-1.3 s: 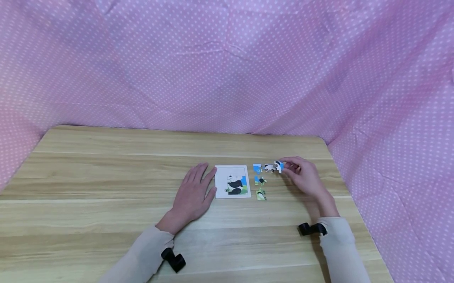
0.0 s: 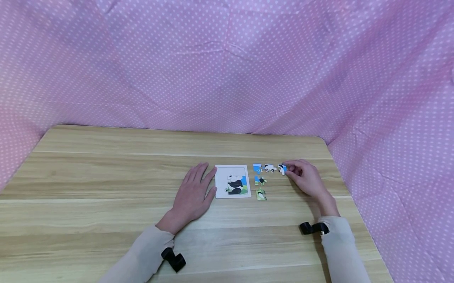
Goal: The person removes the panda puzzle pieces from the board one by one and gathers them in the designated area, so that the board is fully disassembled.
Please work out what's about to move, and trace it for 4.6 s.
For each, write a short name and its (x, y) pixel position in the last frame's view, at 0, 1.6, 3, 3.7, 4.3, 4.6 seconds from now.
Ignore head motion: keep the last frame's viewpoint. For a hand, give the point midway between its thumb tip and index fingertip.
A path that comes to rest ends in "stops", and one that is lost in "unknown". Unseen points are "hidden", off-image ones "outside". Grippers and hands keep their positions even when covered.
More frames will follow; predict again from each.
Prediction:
right hand: (285, 169) (284, 163) (258, 169) (241, 176) (233, 181) (232, 181)

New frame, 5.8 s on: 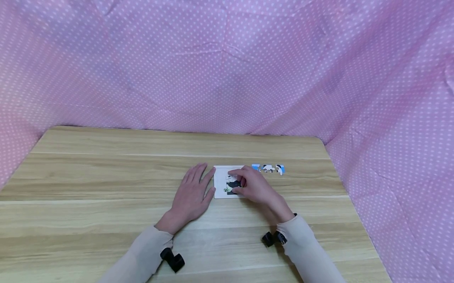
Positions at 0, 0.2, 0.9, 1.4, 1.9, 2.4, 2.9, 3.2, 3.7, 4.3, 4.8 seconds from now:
black and white panda puzzle piece: (231, 180) (232, 180) (232, 179) (232, 179) (233, 179) (233, 178) (233, 177) (237, 176) (247, 174) (259, 178) (267, 180)
right hand: (228, 184) (229, 184) (230, 183) (231, 181) (231, 181) (231, 180) (232, 179) (236, 177) (247, 175) (259, 178) (267, 181)

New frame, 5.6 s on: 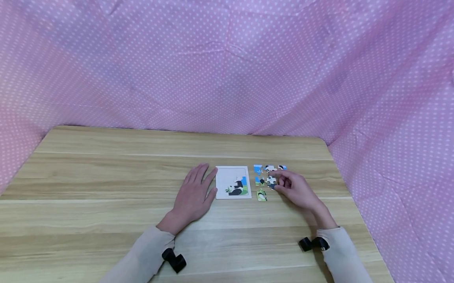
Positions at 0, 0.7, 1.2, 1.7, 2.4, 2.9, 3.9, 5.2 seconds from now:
right hand: (271, 183) (269, 184) (270, 184) (270, 182) (264, 182) (258, 184) (240, 187) (230, 191)

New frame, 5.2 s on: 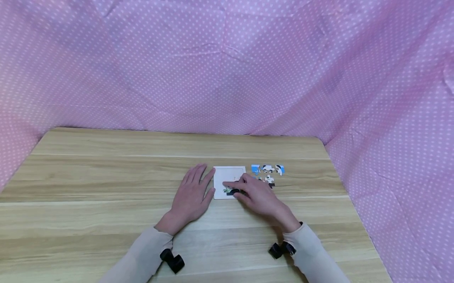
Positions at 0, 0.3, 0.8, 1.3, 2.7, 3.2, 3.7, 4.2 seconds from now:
puzzle piece with panda and bamboo leaves: (231, 191) (230, 191) (231, 190) (234, 189) (239, 186) (255, 187) (268, 191) (272, 195)
right hand: (227, 191) (227, 192) (228, 191) (229, 191) (235, 188) (252, 189) (265, 193) (271, 195)

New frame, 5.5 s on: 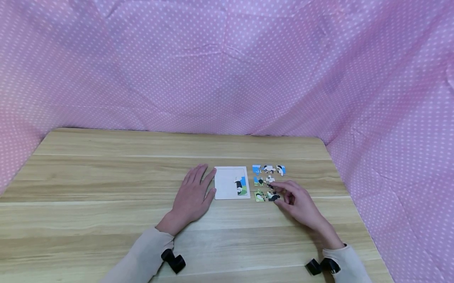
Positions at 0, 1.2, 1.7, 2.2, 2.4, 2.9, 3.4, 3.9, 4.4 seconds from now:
right hand: (273, 195) (273, 194) (269, 190) (258, 186) (253, 185) (244, 185) stops

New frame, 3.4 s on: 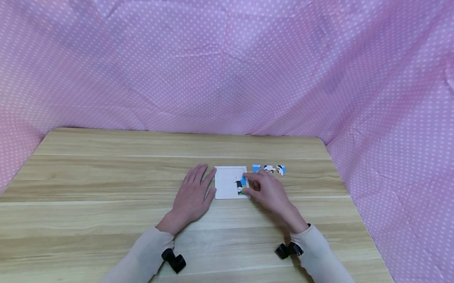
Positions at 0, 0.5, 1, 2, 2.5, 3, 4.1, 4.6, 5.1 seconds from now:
blue and black edge puzzle piece: (241, 182) (241, 182) (242, 181) (242, 183) (242, 182) (244, 178) (266, 176) (279, 178) (283, 181)
right hand: (241, 184) (240, 185) (241, 185) (243, 186) (244, 185) (246, 179) (269, 175) (283, 177) (288, 179)

